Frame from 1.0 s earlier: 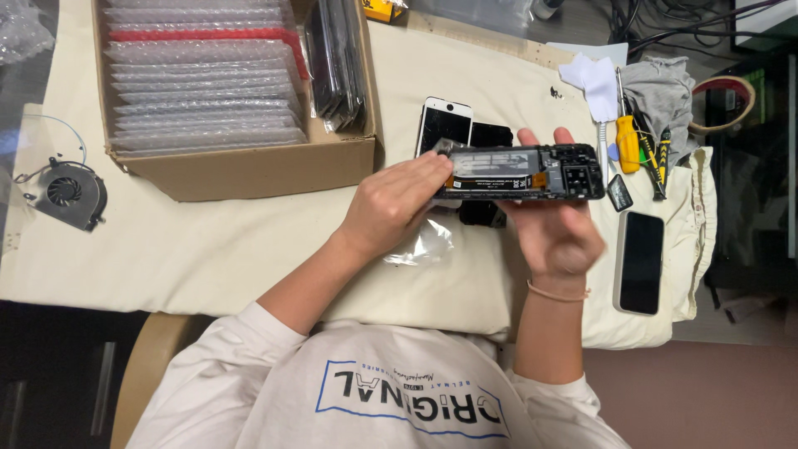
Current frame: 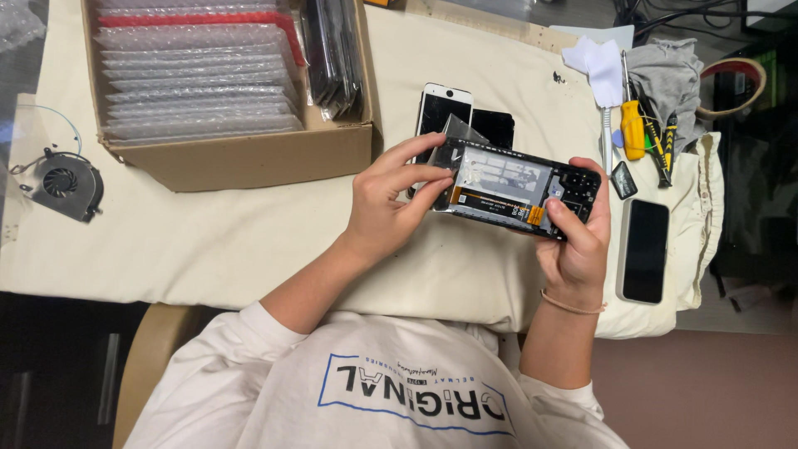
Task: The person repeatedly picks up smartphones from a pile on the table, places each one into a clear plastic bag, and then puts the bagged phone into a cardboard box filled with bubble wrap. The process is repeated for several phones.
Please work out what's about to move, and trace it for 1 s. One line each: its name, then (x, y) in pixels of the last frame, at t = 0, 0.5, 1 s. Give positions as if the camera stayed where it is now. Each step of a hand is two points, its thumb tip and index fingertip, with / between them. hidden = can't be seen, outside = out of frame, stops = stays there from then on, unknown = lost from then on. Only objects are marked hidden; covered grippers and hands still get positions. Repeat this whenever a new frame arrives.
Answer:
black smartphone with exposed battery: (517, 187) (518, 181) (491, 192)
clear plastic bag: (446, 168) (456, 176) (457, 216)
left hand: (447, 178)/(448, 173) (464, 211)/(486, 161) (465, 210)/(483, 190)
right hand: (557, 201)/(579, 168) (559, 192)/(598, 153) (536, 178)/(537, 172)

